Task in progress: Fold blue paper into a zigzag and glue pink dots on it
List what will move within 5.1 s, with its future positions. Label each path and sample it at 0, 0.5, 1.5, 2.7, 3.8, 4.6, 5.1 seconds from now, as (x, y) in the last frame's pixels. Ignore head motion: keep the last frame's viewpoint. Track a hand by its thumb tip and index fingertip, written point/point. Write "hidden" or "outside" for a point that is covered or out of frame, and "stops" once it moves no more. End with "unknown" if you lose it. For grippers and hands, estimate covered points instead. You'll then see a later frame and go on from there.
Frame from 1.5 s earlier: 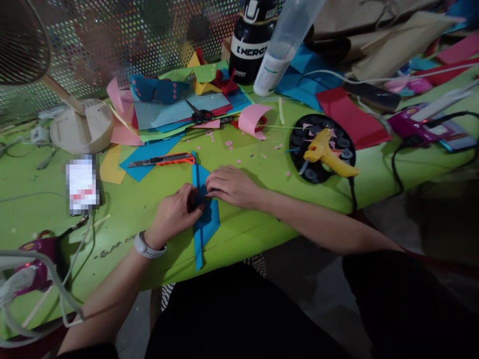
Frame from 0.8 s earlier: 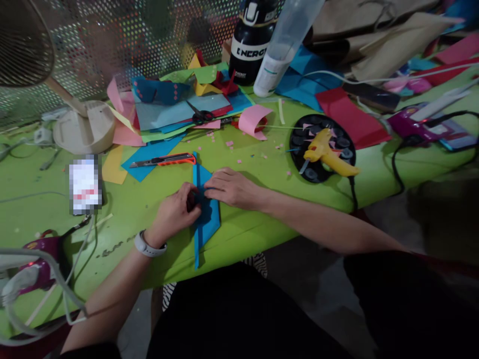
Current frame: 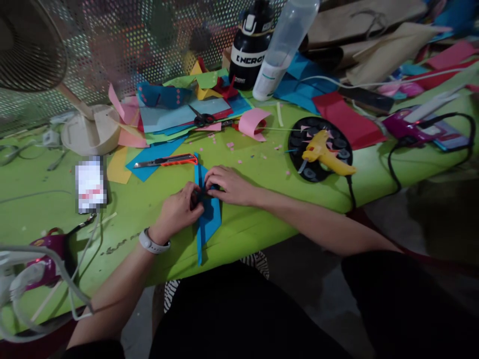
left hand: (200, 204)/(200, 194) (199, 199)/(199, 193) (200, 197)/(199, 190) (201, 199)/(201, 190) (212, 239)/(207, 217) (198, 231)/(201, 218) (192, 230)/(203, 219)
right hand: (207, 192)/(207, 191) (210, 195)/(209, 195) (209, 190)/(213, 188) (211, 188)/(209, 183) (219, 212)/(218, 209) (215, 214)/(215, 210) (215, 213)/(214, 207)

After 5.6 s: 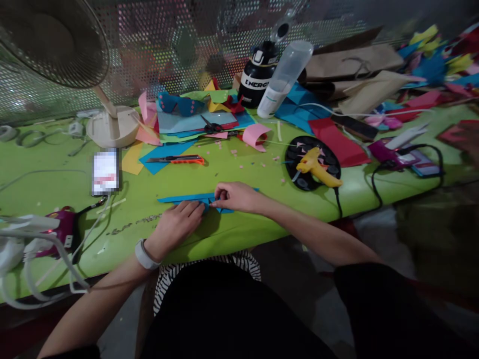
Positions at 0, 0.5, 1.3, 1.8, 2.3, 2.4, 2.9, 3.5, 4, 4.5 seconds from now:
folded blue paper: (208, 201) (205, 203) (201, 203) (202, 204) (199, 203) (199, 203) (198, 204) (194, 206) stops
left hand: (201, 217)/(204, 209) (190, 216)/(199, 213) (194, 210)/(194, 213) (193, 210)/(194, 212) (192, 210)/(194, 212) (191, 209)/(193, 212) (190, 210)/(189, 200) (187, 217)/(186, 219) (187, 214)/(185, 215) (190, 215)/(186, 215)
right hand: (211, 207)/(216, 200) (210, 205)/(213, 202) (211, 209)/(212, 211) (209, 203)/(209, 202) (207, 204)/(205, 204) (206, 203)/(204, 203) (204, 207)/(203, 203) (198, 212)/(200, 210) stops

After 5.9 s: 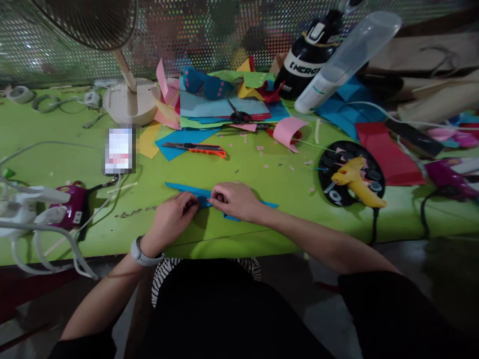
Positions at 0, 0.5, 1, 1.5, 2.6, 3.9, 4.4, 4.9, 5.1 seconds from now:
left hand: (195, 206)/(197, 205) (208, 209)/(207, 204) (208, 205)/(208, 203) (209, 203)/(205, 208) (203, 201)/(202, 207) (194, 219)/(207, 205) (191, 224)/(207, 209) (191, 227)/(205, 211) (192, 229)/(206, 213)

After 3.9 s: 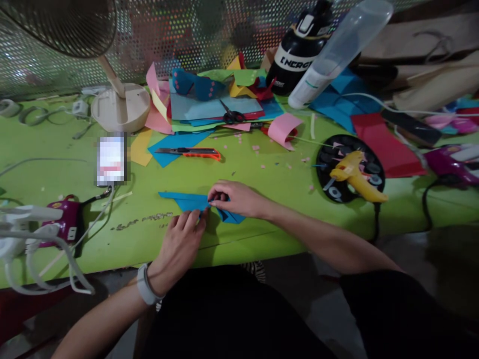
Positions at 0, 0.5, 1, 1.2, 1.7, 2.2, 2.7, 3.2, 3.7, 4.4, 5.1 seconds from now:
folded blue paper: (207, 204) (207, 204) (205, 207) (205, 207) (208, 207) (209, 205) (209, 206) (215, 206) (218, 203) (213, 199) (209, 179)
left hand: (192, 228)/(206, 212) (190, 232)/(205, 216) (190, 236)/(204, 218) (191, 237)/(204, 220) (189, 237)/(204, 221) (184, 238)/(204, 222) (186, 236)/(204, 223) (200, 219)/(205, 205) (208, 201)/(206, 194) (221, 204)/(218, 200) (217, 178)/(218, 177)
right hand: (212, 204)/(210, 202) (212, 204)/(210, 203) (209, 211)/(208, 204) (210, 211)/(208, 205) (215, 207)/(208, 205) (214, 204)/(207, 203) (212, 199)/(207, 200) (225, 206)/(225, 201) (226, 202)/(227, 197) (220, 190)/(220, 189) (219, 170)/(232, 177)

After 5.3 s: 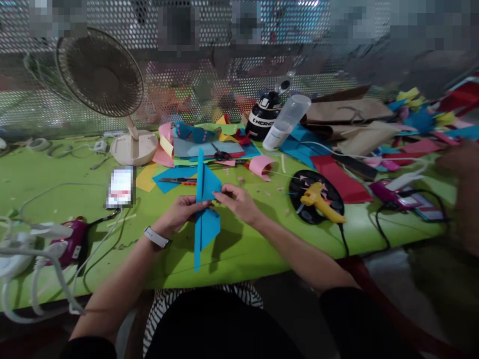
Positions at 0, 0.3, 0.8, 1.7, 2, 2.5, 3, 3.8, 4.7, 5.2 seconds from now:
folded blue paper: (205, 206) (199, 201) (200, 205) (205, 230) (206, 230) (203, 222) (202, 221) (201, 215) stops
left hand: (211, 202)/(212, 203) (203, 196)/(204, 197) (205, 200)/(205, 202) (204, 236)/(210, 219) (205, 237)/(210, 219) (204, 234)/(210, 214) (206, 241)/(211, 214) (205, 243)/(211, 214) (202, 226)/(209, 218) (218, 269)/(218, 239)
right hand: (214, 194)/(220, 198) (216, 207)/(203, 202) (215, 217)/(200, 217) (221, 254)/(207, 245) (221, 257)/(209, 246) (219, 251)/(210, 248) (217, 250)/(211, 248) (207, 235)/(211, 236) (218, 248)/(209, 225) (218, 247)/(209, 225)

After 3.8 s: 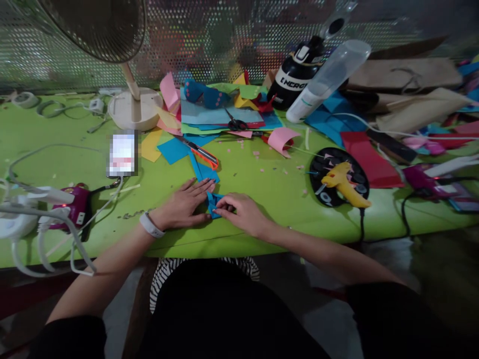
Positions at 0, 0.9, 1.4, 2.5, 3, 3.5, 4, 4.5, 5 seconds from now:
left hand: (211, 217)/(218, 187) (208, 200)/(216, 192) (223, 242)/(224, 213) (225, 248)/(219, 212) (225, 247)/(219, 212) (228, 249)/(220, 212) stops
right hand: (213, 209)/(216, 210) (223, 223)/(215, 199) (223, 221)/(215, 199) (227, 214)/(218, 196) (227, 215)/(218, 196) (227, 215)/(217, 197) (227, 215)/(217, 197) (228, 214)/(218, 195) (230, 228)/(220, 209)

